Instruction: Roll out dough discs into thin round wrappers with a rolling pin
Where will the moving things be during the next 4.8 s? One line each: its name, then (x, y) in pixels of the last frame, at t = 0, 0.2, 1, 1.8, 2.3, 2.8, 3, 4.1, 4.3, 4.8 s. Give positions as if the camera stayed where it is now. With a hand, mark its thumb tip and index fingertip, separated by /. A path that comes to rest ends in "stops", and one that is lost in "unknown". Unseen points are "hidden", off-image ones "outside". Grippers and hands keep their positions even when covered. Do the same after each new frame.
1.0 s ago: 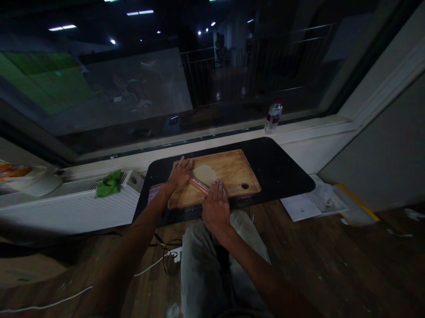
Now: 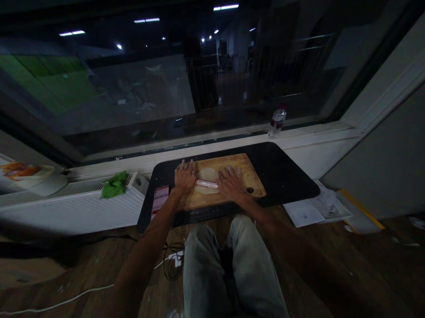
wooden rolling pin with red label: (207, 185) (207, 182) (207, 183) (210, 184) (211, 183) (214, 186) (212, 189) (222, 159) (222, 159) (213, 167)
flat round dough disc: (208, 179) (208, 179) (208, 179) (208, 179) (208, 179) (208, 179) (208, 179) (219, 181) (219, 180) (211, 181)
left hand: (193, 169)/(193, 161) (195, 169)/(194, 164) (198, 189)/(196, 179) (210, 190)/(197, 180) (217, 189)/(203, 183) (209, 189)/(203, 181) (203, 185)/(201, 180) (224, 193)/(219, 171) (224, 193)/(213, 170) (199, 169)/(200, 168)
right hand: (216, 179)/(217, 172) (217, 172)/(216, 165) (208, 163)/(207, 157) (190, 160)/(188, 153) (188, 161)/(187, 156) (210, 169)/(211, 158) (216, 178)/(207, 179) (231, 164)/(226, 159) (231, 165)/(225, 158) (226, 171)/(221, 166)

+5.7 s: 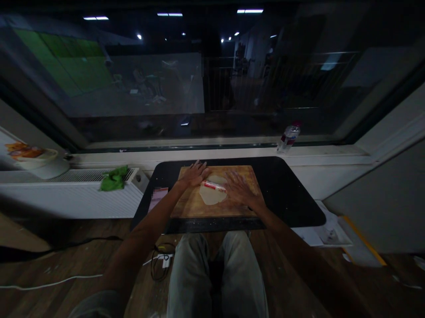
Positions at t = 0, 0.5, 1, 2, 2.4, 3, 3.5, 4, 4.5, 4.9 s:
wooden rolling pin with red label: (213, 185) (212, 190) (210, 192) (209, 195) (210, 189) (209, 197) (208, 192) stops
left hand: (206, 172)/(207, 167) (199, 179)/(200, 170) (195, 188)/(197, 181) (193, 192)/(194, 181) (196, 190)/(196, 183) (194, 195)/(194, 186) (192, 189)/(192, 179) (193, 197)/(192, 187) stops
right hand: (223, 184)/(221, 176) (222, 184)/(225, 174) (219, 194)/(221, 183) (219, 199)/(221, 186) (219, 184)/(220, 176) (218, 189)/(218, 180) (215, 179)/(215, 169) (215, 180)/(213, 169) stops

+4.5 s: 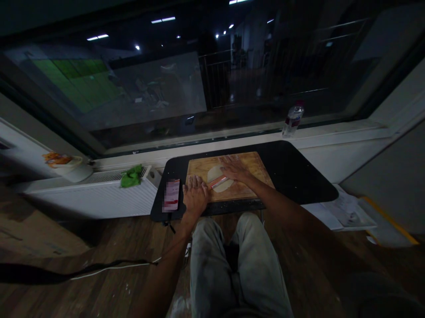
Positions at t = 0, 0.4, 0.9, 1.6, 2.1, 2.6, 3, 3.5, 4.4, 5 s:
wooden rolling pin with red label: (216, 182) (217, 182) (217, 184) (217, 184) (218, 178) (215, 169) (222, 170) (224, 176) (216, 183) (216, 186)
left hand: (203, 185)/(201, 176) (203, 183)/(201, 176) (205, 187)/(201, 178) (205, 186)/(203, 177) (202, 176)/(204, 178) (196, 162)/(196, 162) (208, 163)/(209, 166) (215, 166)/(222, 160) (205, 178)/(205, 170) (203, 183)/(200, 174)
right hand: (220, 167)/(217, 158) (220, 167)/(218, 157) (222, 169)/(218, 160) (222, 172)/(220, 164) (228, 179)/(224, 174) (223, 173)/(218, 167) (233, 175)/(229, 169) (229, 175)/(229, 171) (221, 183)/(222, 174) (221, 180)/(220, 171)

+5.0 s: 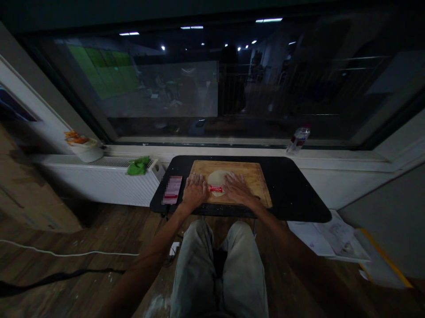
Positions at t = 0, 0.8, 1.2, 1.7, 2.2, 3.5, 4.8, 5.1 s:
left hand: (204, 184)/(203, 176) (211, 170)/(211, 163) (208, 174)/(207, 167) (207, 183)/(204, 172) (213, 194)/(206, 183) (219, 197)/(217, 184) (216, 200)/(214, 183) (209, 190)/(210, 178)
right hand: (222, 185)/(222, 176) (232, 179)/(231, 170) (230, 175)/(231, 166) (227, 172)/(224, 164) (220, 168)/(217, 161) (225, 169)/(223, 170) (231, 176)/(234, 179) (231, 175)/(236, 178)

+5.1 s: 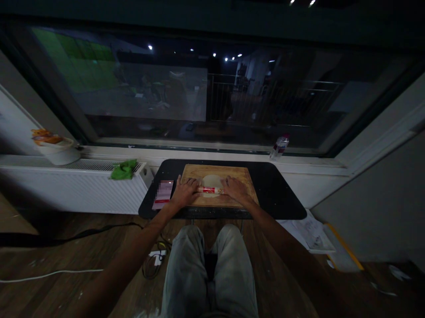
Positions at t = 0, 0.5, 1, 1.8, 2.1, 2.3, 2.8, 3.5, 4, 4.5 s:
left hand: (201, 193)/(201, 181) (198, 180)/(198, 178) (196, 176)/(198, 169) (201, 171)/(201, 165) (200, 174)/(201, 168) (198, 179)/(201, 173) (194, 186)/(196, 179) (194, 188)/(194, 180) (201, 169)/(200, 164) (207, 166)/(207, 162)
right hand: (221, 179)/(226, 181) (225, 175)/(225, 177) (221, 176)/(217, 170) (221, 174)/(222, 164) (220, 179)/(221, 169) (221, 182)/(222, 172) (219, 183)/(220, 173) (216, 178)/(215, 169) (221, 182)/(223, 174) (219, 184)/(222, 174)

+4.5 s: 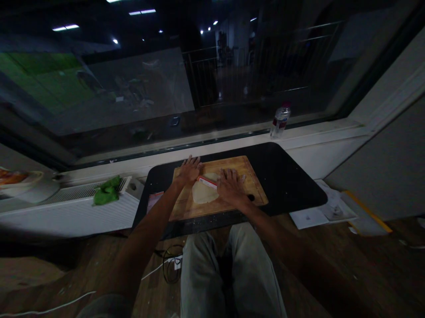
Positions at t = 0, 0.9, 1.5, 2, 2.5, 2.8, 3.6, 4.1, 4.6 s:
wooden rolling pin with red label: (207, 182) (201, 187) (199, 193) (202, 184) (205, 180) (205, 179) (207, 185) (210, 191) (212, 192)
left hand: (199, 164)/(200, 159) (187, 179)/(186, 170) (186, 192)/(184, 184) (186, 180)/(185, 173) (187, 173)/(185, 166) (188, 176)/(185, 169) (194, 190)/(188, 182) (201, 199)/(196, 186) (202, 199)/(196, 188)
right hand: (216, 183)/(218, 170) (208, 190)/(209, 177) (207, 204)/(206, 188) (211, 179)/(209, 169) (208, 164)/(207, 159) (205, 164)/(202, 160) (212, 174)/(205, 167) (219, 179)/(214, 170) (220, 181)/(215, 172)

